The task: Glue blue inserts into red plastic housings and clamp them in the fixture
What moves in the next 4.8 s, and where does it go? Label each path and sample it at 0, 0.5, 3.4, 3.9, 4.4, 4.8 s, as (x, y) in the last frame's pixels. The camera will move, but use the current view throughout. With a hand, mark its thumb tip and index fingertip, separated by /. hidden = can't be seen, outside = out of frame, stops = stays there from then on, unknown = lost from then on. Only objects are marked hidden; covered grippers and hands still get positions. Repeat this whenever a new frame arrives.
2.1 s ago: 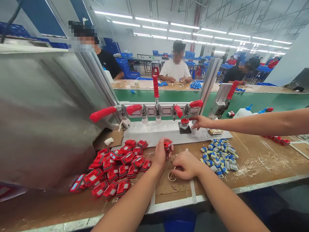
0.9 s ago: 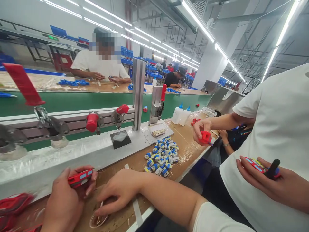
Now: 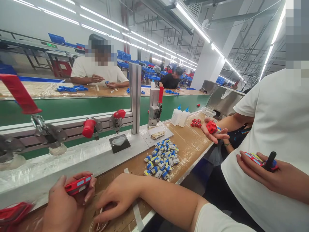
red plastic housing: (78, 185) (78, 185) hidden hidden (97, 173) (103, 178)
right hand: (89, 231)/(106, 217) (92, 229)/(110, 212) (244, 162)/(226, 170) (213, 173)/(217, 181) (89, 224)/(105, 216) (103, 220)/(119, 208)

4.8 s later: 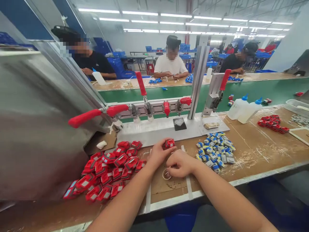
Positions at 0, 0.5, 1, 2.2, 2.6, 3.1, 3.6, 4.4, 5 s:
thin glue applicator stick: (168, 171) (165, 171) hidden (178, 141) (175, 141) (177, 143) (169, 172) (174, 143) (175, 144)
left hand: (176, 147)/(173, 140) (175, 144)/(173, 139) (172, 142)/(168, 139) (177, 151)/(176, 143) stops
right hand: (169, 171)/(178, 169) (167, 171)/(176, 169) (162, 167)/(171, 167) (180, 138)/(187, 147) (177, 139)/(185, 146) (180, 140)/(187, 147) (170, 171)/(179, 169) (176, 140)/(184, 148) (179, 142)/(186, 148)

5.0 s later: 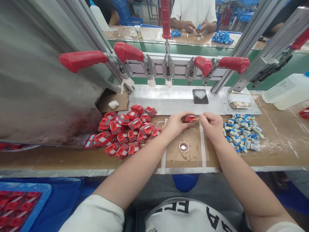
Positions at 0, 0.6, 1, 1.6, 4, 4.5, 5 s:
red plastic housing: (189, 119) (188, 116) (189, 113) (190, 114) (201, 89) stops
thin glue applicator stick: (196, 119) (181, 144) (185, 145) stops
red-handled toggle clamp lever: (234, 64) (234, 64) (234, 64) (234, 64) hidden (209, 89) (208, 90)
left hand: (194, 124)/(195, 116) (195, 122)/(193, 112) (197, 120)/(194, 109) (197, 121)/(195, 109) (203, 93)/(202, 85) (191, 106)/(189, 98) (164, 114)/(166, 110)
right hand: (201, 117)/(210, 125) (182, 146)/(196, 149) (218, 125)/(220, 123) (216, 105)/(208, 110) unknown

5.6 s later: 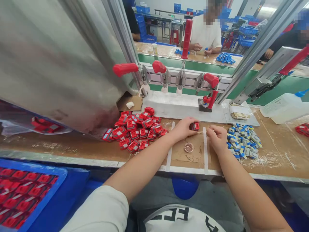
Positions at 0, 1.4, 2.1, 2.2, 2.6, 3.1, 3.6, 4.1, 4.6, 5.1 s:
thin glue applicator stick: (202, 131) (191, 147) (200, 126) (201, 127) (201, 129) (201, 128) (196, 143) (190, 146) stops
red plastic housing: (195, 126) (195, 126) (194, 127) (195, 127) (195, 126) (194, 126) (195, 123) (196, 118) stops
blue and grey insert: hidden hidden hidden hidden hidden hidden hidden (234, 127) (226, 124) (212, 118)
left hand: (197, 133)/(200, 123) (196, 132)/(200, 124) (196, 133)/(200, 125) (196, 133)/(200, 125) (196, 132)/(200, 125) (196, 132)/(200, 125) (197, 130)/(198, 119) (200, 125)/(200, 114) stops
right hand: (206, 129)/(212, 138) (193, 144)/(205, 147) (204, 124)/(208, 132) (204, 124)/(208, 133) (204, 126)/(210, 134) (205, 126)/(212, 134) (198, 136)/(210, 143) (228, 128)/(233, 131) (227, 121)/(227, 122) (215, 118)/(212, 114)

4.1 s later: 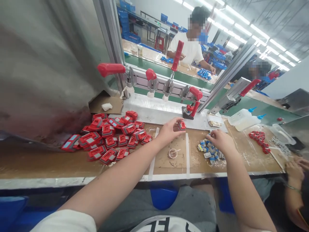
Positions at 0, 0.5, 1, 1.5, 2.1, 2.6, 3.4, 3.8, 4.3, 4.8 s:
red plastic housing: (181, 125) (182, 125) (182, 125) (185, 129) (202, 134) (209, 124) (216, 115) stops
blue and grey insert: (211, 134) (206, 131) (195, 126) (194, 125) (204, 132) hidden hidden hidden hidden hidden
red-handled vertical press lever: (250, 88) (250, 88) (250, 88) (250, 88) (250, 88) (250, 88) (248, 90) (256, 100) (243, 117) (234, 115)
left hand: (184, 132)/(184, 122) (184, 132)/(187, 122) (185, 132)/(187, 121) (188, 135)/(189, 124) (196, 137)/(207, 129) (223, 128)/(229, 128) (216, 120)/(214, 116) stops
right hand: (206, 135)/(210, 138) (206, 129)/(206, 130) (198, 126)/(194, 122) (196, 130)/(196, 123) (205, 135)/(203, 130) (220, 128)/(218, 125) (249, 97)/(244, 95) (254, 92)/(244, 100) (238, 119)/(238, 111) (231, 116)/(226, 116)

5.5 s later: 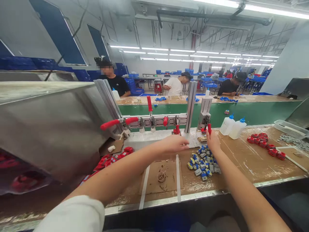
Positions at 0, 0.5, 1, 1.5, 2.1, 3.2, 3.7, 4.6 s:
thin glue applicator stick: (163, 177) (163, 177) (163, 176) (164, 176) (171, 155) (164, 175) (163, 175) (170, 156)
red plastic housing: hidden hidden (137, 157) (167, 157) stops
left hand: (187, 148)/(187, 145) (140, 173)/(140, 167) (141, 162)/(146, 152) (170, 163)/(172, 153) stops
right hand: (206, 131)/(207, 133) (178, 150)/(182, 153) (164, 173)/(171, 176) (166, 172)/(175, 173) (172, 153)/(178, 159) (166, 171)/(174, 171) (166, 174)/(173, 172) (172, 152)/(178, 158)

